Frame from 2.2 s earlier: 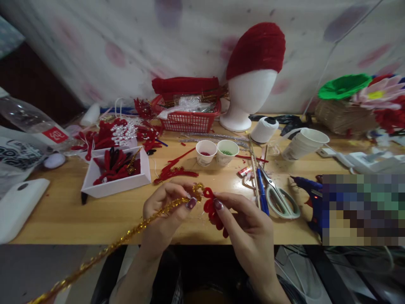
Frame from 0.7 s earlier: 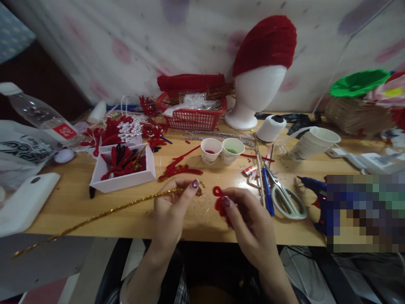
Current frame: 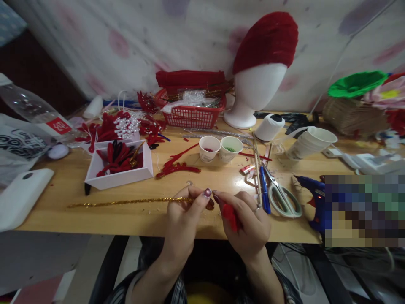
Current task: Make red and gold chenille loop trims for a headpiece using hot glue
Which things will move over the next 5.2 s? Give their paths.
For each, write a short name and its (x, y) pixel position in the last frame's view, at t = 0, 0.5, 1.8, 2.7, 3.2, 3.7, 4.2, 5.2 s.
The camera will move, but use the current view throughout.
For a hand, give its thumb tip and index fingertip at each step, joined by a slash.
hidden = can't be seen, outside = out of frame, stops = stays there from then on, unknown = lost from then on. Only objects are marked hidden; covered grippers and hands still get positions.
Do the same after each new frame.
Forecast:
gold tinsel pipe cleaner: (139, 200) (129, 211) (123, 221) (125, 218) (123, 235) (130, 194) (114, 226) (132, 187)
red looped chenille trim: (230, 216) (218, 201) (217, 201) (216, 203) (215, 199) (212, 199) (211, 205) (207, 206)
left hand: (209, 190)/(209, 198) (200, 184)/(197, 191) (206, 190)/(206, 192) (204, 190)/(205, 195) (205, 188)/(209, 192) (202, 194)/(200, 186) (199, 196)/(200, 195) (196, 186)/(197, 188)
right hand: (224, 203)/(212, 193) (222, 205)/(211, 181) (216, 202)/(210, 191) (215, 203)/(208, 195) (213, 198)/(208, 192) (214, 196)/(209, 189) (214, 199)/(206, 191) (212, 202)/(203, 194)

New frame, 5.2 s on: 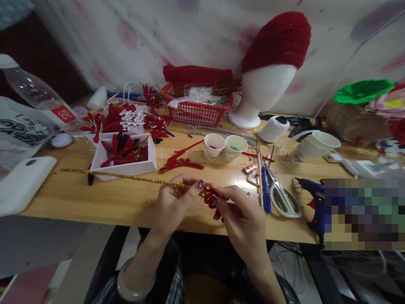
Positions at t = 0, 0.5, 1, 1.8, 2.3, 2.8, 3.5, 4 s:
gold tinsel pipe cleaner: (139, 178) (130, 184) (142, 193) (130, 221) (123, 231) (154, 235) (164, 242) (160, 241)
red looped chenille trim: (212, 201) (212, 197) (217, 200) (216, 204) (215, 208) (214, 210) stops
left hand: (203, 181)/(202, 183) (205, 178)/(204, 187) (209, 188)/(210, 191) (210, 196)/(209, 197) (204, 197)/(208, 198) (204, 199)/(211, 202) (205, 203)/(212, 204) (203, 202)/(209, 204)
right hand: (217, 198)/(209, 189) (218, 198)/(210, 190) (221, 199)/(215, 188) (220, 201)/(214, 189) (219, 203)/(212, 191) (218, 206)/(212, 195) (219, 207)/(209, 198) (217, 206)/(206, 197)

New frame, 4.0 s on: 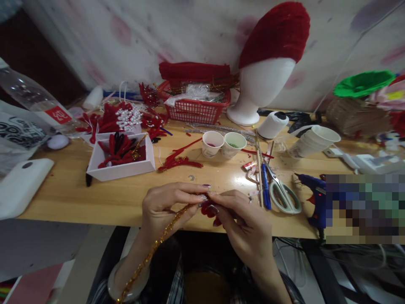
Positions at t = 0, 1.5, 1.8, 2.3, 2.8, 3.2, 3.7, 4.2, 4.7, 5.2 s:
gold tinsel pipe cleaner: (158, 241) (157, 237) (158, 239) (130, 201) (143, 182) (141, 161) (144, 147) (102, 207) (135, 224) (101, 196)
red looped chenille trim: (210, 209) (214, 207) (214, 208) (216, 208) (214, 210) (211, 212) (210, 207) (212, 200) (211, 198) (207, 200)
left hand: (202, 200)/(207, 203) (200, 200)/(205, 203) (199, 201)/(205, 203) (197, 196)/(191, 196) (202, 204)/(192, 196) (205, 201)/(192, 193) (205, 192)/(195, 177) (198, 187)/(196, 187) (201, 186)/(199, 184) (199, 185)/(200, 183)
right hand: (216, 205)/(205, 196) (215, 201)/(211, 189) (216, 202)/(211, 192) (217, 198)/(212, 192) (214, 199)/(210, 195) (212, 200)/(207, 197) (211, 196)/(206, 192) (217, 195)/(209, 187) (218, 198)/(210, 190) (214, 198)/(205, 190)

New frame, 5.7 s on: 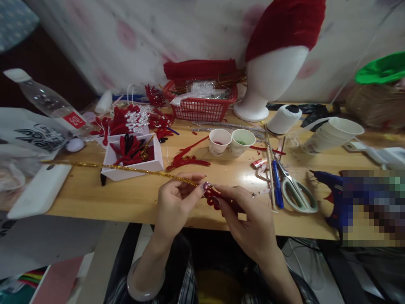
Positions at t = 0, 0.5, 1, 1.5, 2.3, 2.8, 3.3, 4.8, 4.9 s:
gold tinsel pipe cleaner: (133, 170) (113, 197) (114, 187) (128, 180) (121, 186) (123, 215) (133, 226) (138, 206) (141, 195)
red looped chenille trim: (212, 198) (211, 198) (213, 200) (217, 201) (218, 202) (217, 205) stops
left hand: (206, 184)/(202, 179) (205, 182)/(198, 176) (207, 184)/(199, 179) (210, 188)/(202, 184) (210, 190)/(201, 186) (206, 192)/(200, 189) (208, 193)/(200, 194) (205, 187)/(194, 180) (206, 187)/(193, 180)

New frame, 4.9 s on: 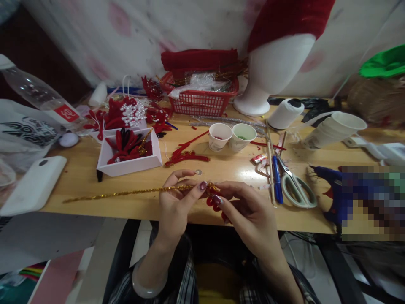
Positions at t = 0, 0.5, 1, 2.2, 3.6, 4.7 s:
gold tinsel pipe cleaner: (139, 192) (136, 211) (136, 209) (136, 185) (120, 212) (130, 225)
red looped chenille trim: (215, 201) (216, 200) (211, 195) (219, 210) (222, 200) (223, 202)
left hand: (206, 183)/(194, 175) (204, 183)/(191, 178) (202, 180)/(191, 178) (212, 184)/(207, 181) (206, 187)/(207, 185) (213, 191)/(220, 190)
right hand: (217, 198)/(213, 188) (220, 197)/(215, 188) (218, 196)/(212, 183) (220, 198)/(211, 192) (228, 196)/(218, 186) (227, 196)/(220, 187)

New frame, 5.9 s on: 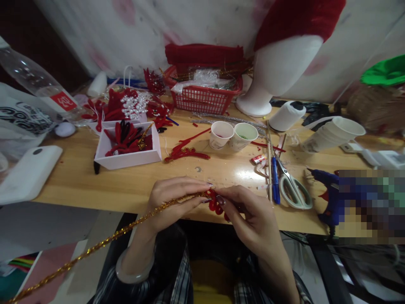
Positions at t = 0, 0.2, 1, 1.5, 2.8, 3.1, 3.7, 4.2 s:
gold tinsel pipe cleaner: (117, 234) (117, 238) (131, 173) (127, 224) (135, 191) (129, 179) (153, 165) (144, 168)
red looped chenille trim: (216, 203) (217, 204) (219, 188) (223, 187) (217, 192) (215, 192) (215, 192) (218, 190)
left hand: (208, 196)/(216, 190) (209, 196)/(215, 191) (210, 176)/(209, 173) (213, 178)/(210, 177) (212, 173)/(209, 175) (212, 172)/(209, 176) (212, 173)/(211, 179) (211, 178)/(209, 175)
right hand: (222, 201)/(213, 194) (223, 202)/(213, 195) (227, 191)/(221, 181) (230, 189)/(225, 178) (225, 194)/(219, 181) (223, 194)/(216, 183) (223, 193)/(215, 182) (225, 190)/(220, 183)

